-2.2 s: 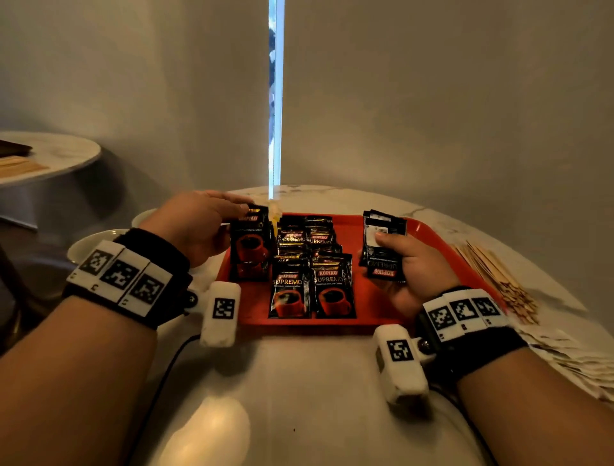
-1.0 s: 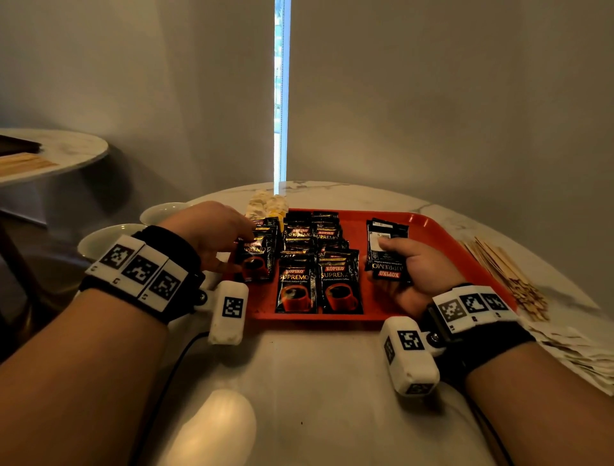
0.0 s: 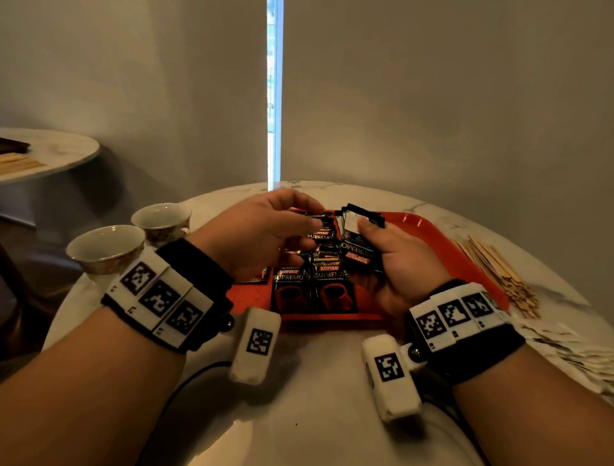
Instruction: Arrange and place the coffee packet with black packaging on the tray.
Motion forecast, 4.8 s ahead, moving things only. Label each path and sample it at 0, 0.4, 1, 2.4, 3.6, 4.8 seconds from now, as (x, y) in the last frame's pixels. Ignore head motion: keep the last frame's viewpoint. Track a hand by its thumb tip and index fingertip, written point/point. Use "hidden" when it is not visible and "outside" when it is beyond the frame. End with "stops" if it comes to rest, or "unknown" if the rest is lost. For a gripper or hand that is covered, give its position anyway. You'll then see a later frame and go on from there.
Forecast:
black coffee packet: hidden (350, 248) (338, 238) (328, 224) (246, 270) (253, 287)
stack of black coffee packets: (362, 239) (362, 254) (364, 256) (362, 244) stops
left hand: (315, 227)/(321, 214) (330, 245)/(332, 229) (313, 239)/(320, 229) (305, 208)/(304, 206) (230, 248)/(245, 242) (239, 230)/(248, 228)
right hand: (357, 220)/(346, 220) (354, 212)/(335, 222) (361, 240)/(340, 236) (354, 241)/(343, 223) (360, 242)/(351, 223) (358, 242)/(351, 224)

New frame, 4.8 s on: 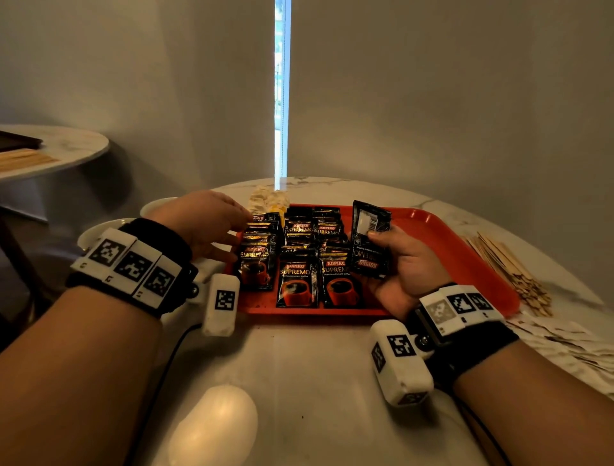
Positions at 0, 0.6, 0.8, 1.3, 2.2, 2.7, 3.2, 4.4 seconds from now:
black coffee packet: hidden (365, 227) (364, 228) (349, 209) (336, 229) (344, 242) (297, 226) (258, 270)
stack of black coffee packets: (370, 240) (369, 247) (369, 251) (371, 243) (369, 237) (365, 237) (389, 236) (388, 239)
left hand: (247, 224)/(255, 223) (328, 225)/(340, 218) (336, 234)/(352, 230) (312, 229)/(331, 208) (321, 204)/(316, 206) (335, 227)/(330, 226) (278, 202)/(281, 202) (251, 239)/(254, 240)
right hand: (367, 237)/(359, 219) (364, 219)/(347, 221) (361, 214)/(344, 220) (365, 224)/(352, 220) (353, 225)/(352, 218) (353, 229)/(341, 221) (375, 224)/(373, 224) (374, 228)/(371, 228)

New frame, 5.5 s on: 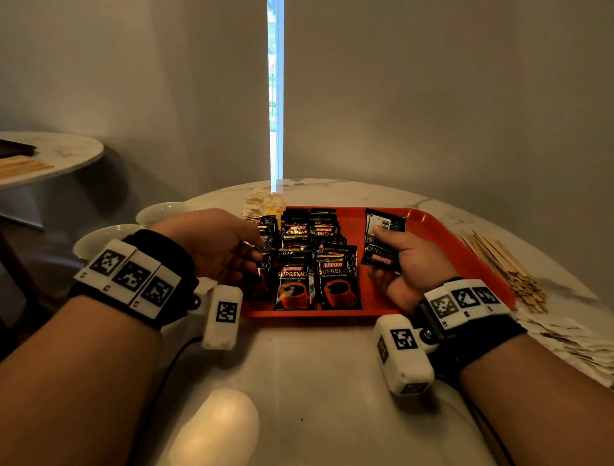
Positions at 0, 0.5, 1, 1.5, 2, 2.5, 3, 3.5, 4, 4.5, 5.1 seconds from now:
black coffee packet: hidden hidden (339, 230) (337, 228) (339, 226) (344, 220) (340, 220) (326, 203) (337, 231) (337, 255) (295, 225)
stack of black coffee packets: (383, 240) (363, 245) hidden hidden hidden hidden hidden hidden hidden hidden hidden
black coffee packet: hidden hidden hidden hidden hidden hidden hidden hidden (393, 259) (380, 276) (389, 261)
left hand: (260, 247)/(261, 250) (313, 229)/(313, 217) (321, 230)/(329, 218) (318, 244)/(335, 222) (319, 221)/(328, 218) (329, 222)/(333, 216) (326, 216)/(327, 211) (309, 200)/(311, 191) (322, 225)/(322, 218) (338, 216)/(333, 221) (282, 193)/(289, 193)
right hand: (369, 229)/(365, 228) (351, 229)/(347, 231) (347, 229)/(332, 226) (350, 234)/(343, 220) (351, 221)/(350, 211) (347, 230)/(339, 212) (333, 245)/(337, 218) (349, 229)/(349, 225) (382, 201)/(374, 212) (351, 220)/(355, 225) (400, 198)/(365, 214)

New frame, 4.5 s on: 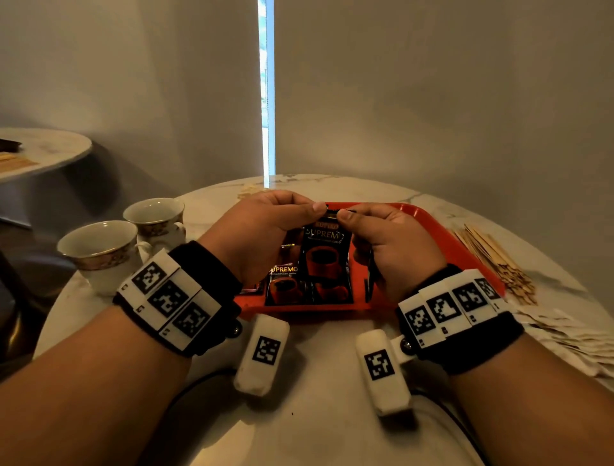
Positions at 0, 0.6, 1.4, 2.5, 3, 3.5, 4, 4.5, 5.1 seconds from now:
black coffee packet: (323, 246) (281, 217) (242, 260) (247, 283) (247, 283) (247, 283) (247, 283) (247, 283) hidden
black coffee packet: (370, 269) (380, 254) (389, 260) (357, 247) (316, 255) (315, 251) (315, 253) (266, 234) (245, 270)
left hand: (327, 209)/(323, 214) (272, 187)/(279, 187) (226, 240)/(244, 236) (237, 216)/(249, 215) (321, 228)/(318, 230) (317, 221)/(312, 226) (313, 224)/(315, 223) (259, 204)/(259, 206) (248, 241)/(248, 243)
right hand: (341, 213)/(346, 218) (390, 191)/(356, 208) (401, 205)/(373, 221) (365, 232)/(358, 213) (330, 230)/(335, 217) (331, 218)/(330, 221) (327, 224)/(330, 226) (355, 213)/(344, 224) (362, 223)/(352, 231)

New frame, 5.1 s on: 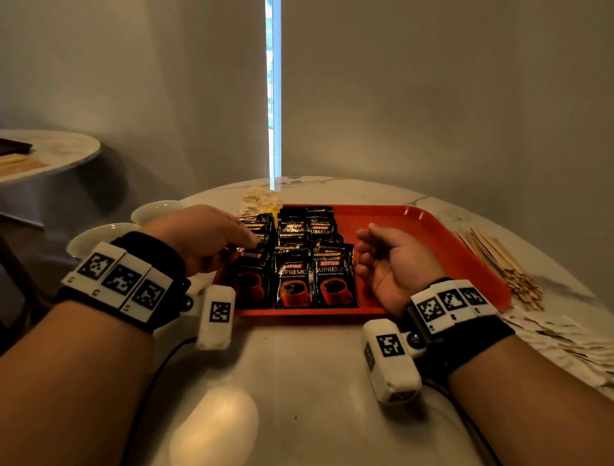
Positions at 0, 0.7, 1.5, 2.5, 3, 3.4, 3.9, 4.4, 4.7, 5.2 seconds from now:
black coffee packet: (250, 274) (254, 279) (241, 284) stops
left hand: (253, 244)/(253, 246) (241, 254)/(251, 246) (273, 236)/(277, 240) (258, 216)/(261, 223) (262, 209)/(265, 220) (260, 200)/(264, 207) (285, 221)/(284, 232) (282, 215)/(286, 223) (294, 205)/(294, 209) (321, 198)/(318, 203)
right hand: (367, 227)/(356, 235) (368, 228)/(358, 237) (365, 201)/(339, 221) (369, 201)/(343, 221) (373, 200)/(341, 220) (376, 196)/(346, 221) (378, 197)/(348, 222) (382, 197)/(353, 221) (364, 206)/(359, 212) (540, 325)/(492, 312)

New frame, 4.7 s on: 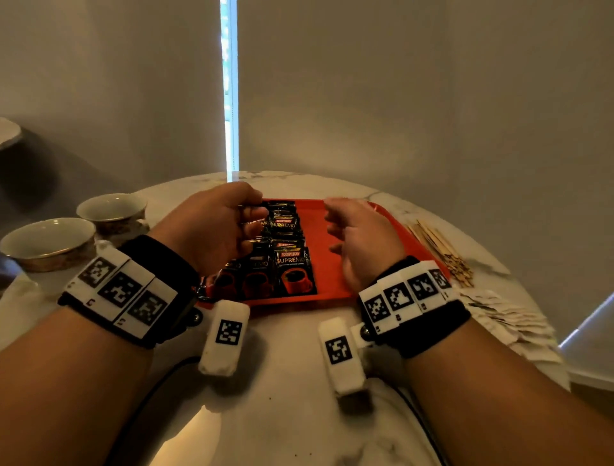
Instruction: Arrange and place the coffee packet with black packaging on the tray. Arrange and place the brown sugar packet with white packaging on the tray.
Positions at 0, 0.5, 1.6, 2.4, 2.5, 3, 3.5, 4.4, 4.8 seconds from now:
bunch of white sugar packets: (507, 317) (507, 317) (463, 326) (451, 316) (448, 315) (442, 308) (404, 248) (357, 256) (350, 258)
left hand: (260, 198)/(261, 202) (287, 192)/(285, 197) (345, 210)/(346, 227) (350, 214)/(349, 232) (351, 215)/(351, 233) (355, 222)/(354, 238) (373, 226)/(385, 281) (352, 222)/(387, 225) (363, 227)/(379, 233)
right hand: (327, 200)/(323, 205) (472, 298)/(436, 291) (462, 345)/(439, 313) (440, 320)/(445, 309) (441, 319)/(438, 304) (456, 311)/(446, 300) (414, 261)/(423, 254) (390, 210)/(382, 186) (385, 217)/(382, 208)

